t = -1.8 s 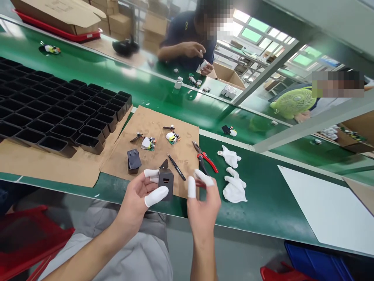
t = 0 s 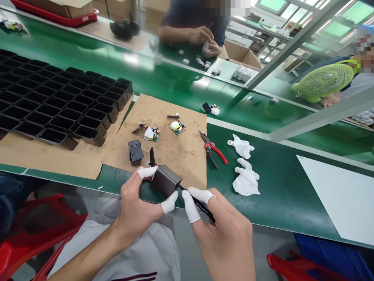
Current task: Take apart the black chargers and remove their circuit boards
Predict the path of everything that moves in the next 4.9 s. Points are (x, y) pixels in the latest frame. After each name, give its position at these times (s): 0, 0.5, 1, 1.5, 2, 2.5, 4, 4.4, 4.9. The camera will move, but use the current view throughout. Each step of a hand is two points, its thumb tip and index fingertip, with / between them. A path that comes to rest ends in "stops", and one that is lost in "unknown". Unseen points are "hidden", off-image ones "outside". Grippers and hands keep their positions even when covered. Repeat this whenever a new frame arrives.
black charger: (167, 181) (167, 184) (169, 184) (172, 180) (173, 185) (176, 168) (172, 172) stops
black tweezers: (200, 205) (191, 203) (192, 206) (219, 219) (208, 175) stops
left hand: (172, 188)/(160, 174) (173, 191)/(163, 177) (175, 191)/(165, 178) (177, 189)/(166, 171) (179, 196)/(165, 173) (166, 178)/(178, 164) (169, 182)/(171, 167) (168, 183)/(171, 169) (167, 183)/(170, 172)
right hand: (193, 197)/(188, 202) (185, 198)/(179, 208) (182, 196)/(179, 207) (207, 205)/(197, 193) (206, 171)/(201, 166) (180, 181)/(183, 173) (178, 179)/(171, 168) (179, 179)/(171, 165) (178, 179)/(167, 167)

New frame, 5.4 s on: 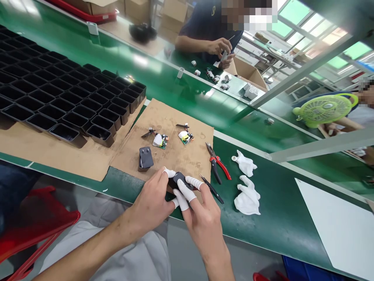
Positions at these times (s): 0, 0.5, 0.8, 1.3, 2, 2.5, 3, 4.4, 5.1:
black charger: (178, 182) (188, 184) (187, 182) (188, 185) (183, 189) (182, 187) (183, 187) (184, 187) (189, 190)
left hand: (168, 194)/(175, 183) (173, 198)/(181, 193) (176, 194)/(185, 176) (170, 195)/(185, 184) (171, 197)/(179, 190) (173, 196)/(180, 189) (170, 199)/(178, 193) (173, 198)/(180, 193) (173, 198)/(187, 189)
right hand: (187, 195)/(176, 178) (189, 196)/(188, 185) (190, 193)/(189, 181) (189, 198)/(194, 186) (185, 194)/(185, 184) (186, 195)/(185, 187) (187, 196)/(181, 189) (190, 197)/(186, 188) (186, 193)/(189, 179)

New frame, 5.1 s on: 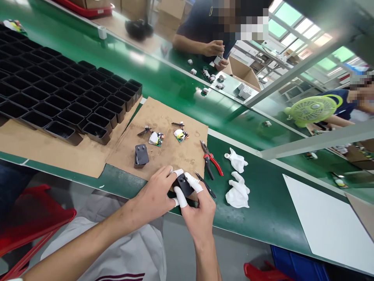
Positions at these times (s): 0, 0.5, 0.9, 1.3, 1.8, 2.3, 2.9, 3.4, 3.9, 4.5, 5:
black charger: (183, 185) (180, 181) (177, 180) (175, 181) (182, 173) (179, 172) (218, 192) (200, 181) (205, 175) (198, 177) (185, 171)
left hand: (168, 193)/(181, 184) (170, 194)/(182, 183) (169, 194)/(179, 188) (171, 185)/(183, 181) (170, 178)/(170, 171) (166, 174)/(168, 171) (166, 177)/(166, 170) (166, 178)/(166, 170) stops
right hand: (180, 188)/(183, 175) (183, 187)/(183, 181) (184, 188)/(180, 187) (181, 191)/(177, 184) (183, 185)/(180, 174) (179, 185)/(178, 179) (214, 190)/(206, 180) (188, 185)/(186, 179) (190, 186)/(186, 179) (193, 183)/(191, 180) (184, 188)/(183, 181)

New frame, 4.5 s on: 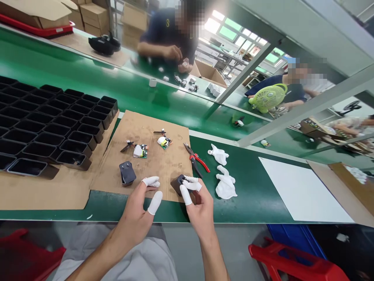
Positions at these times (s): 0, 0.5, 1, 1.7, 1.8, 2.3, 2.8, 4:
black charger: (179, 185) (166, 183) (203, 186) (188, 109) (187, 108) (164, 102) stops
black charger housing: (127, 173) (127, 173) (127, 173) (127, 173) (127, 173) (131, 173) (129, 191) (138, 171)
red and black pliers: (195, 160) (195, 160) (195, 160) (195, 160) (195, 160) (195, 160) (195, 160) (195, 169)
circuit board with black plug cap: hidden hidden hidden hidden hidden hidden (142, 184) (151, 166)
left hand: (158, 190)/(158, 182) (157, 189)/(157, 182) (159, 195)/(158, 185) (167, 203)/(168, 187) (166, 207)/(168, 193) (132, 180)/(129, 163) (129, 196)/(139, 179) (143, 176)/(148, 162)
right hand: (182, 187)/(179, 184) (174, 193)/(172, 187) (202, 185)/(194, 179) (187, 104)/(190, 103) (186, 101)/(189, 100) (172, 157)/(175, 151) (141, 184)/(144, 171) (202, 172)/(199, 179)

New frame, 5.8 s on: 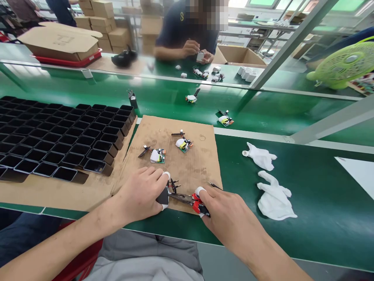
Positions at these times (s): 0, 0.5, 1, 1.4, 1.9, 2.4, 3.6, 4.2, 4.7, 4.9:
black charger housing: (163, 195) (171, 199) (163, 194) (152, 192) (154, 194) (154, 189) (155, 179) (156, 180) (159, 183) (160, 180)
red and black pliers: hidden (204, 205) (260, 195) (212, 187) (213, 184) (242, 174) (209, 155) stops
circuit board with black plug cap: (172, 190) (181, 194) (213, 175) (182, 175) (181, 172) (178, 173) (182, 161) (190, 164) (185, 168) (185, 168)
circuit board with black plug cap: (184, 144) (184, 144) (184, 144) (184, 144) (184, 144) (184, 144) (184, 144) (184, 144) (186, 143) (184, 153)
left hand: (154, 192)/(161, 188) (163, 201)/(167, 194) (150, 193)/(148, 190) (158, 195)/(151, 189) (161, 195)/(154, 189) (168, 201)/(154, 182) (165, 185)/(156, 173) (161, 181)/(158, 172) (164, 194)/(159, 177) (166, 193)/(161, 172)

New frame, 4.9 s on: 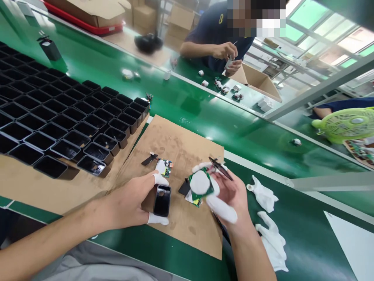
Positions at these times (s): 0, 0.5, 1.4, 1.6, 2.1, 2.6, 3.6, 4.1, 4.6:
circuit board with black plug cap: (201, 184) (177, 206) (169, 204) (169, 204) (168, 203) (165, 200) (168, 199) (166, 201) (165, 203)
left hand: (165, 218)/(164, 193) (163, 208)/(171, 184) (164, 208)/(169, 184) (164, 206)/(169, 184) (163, 206)/(169, 185) (156, 204)/(166, 189) (169, 217)/(173, 185) (162, 201)/(168, 186) (162, 202)/(170, 184)
right hand: (201, 192)/(198, 168) (171, 244)/(184, 189) (172, 223)/(173, 188) (171, 222)/(174, 188) (164, 228)/(174, 188) (159, 224)/(165, 189) (156, 203)/(163, 180) (167, 191)/(169, 181) (163, 195)/(167, 187)

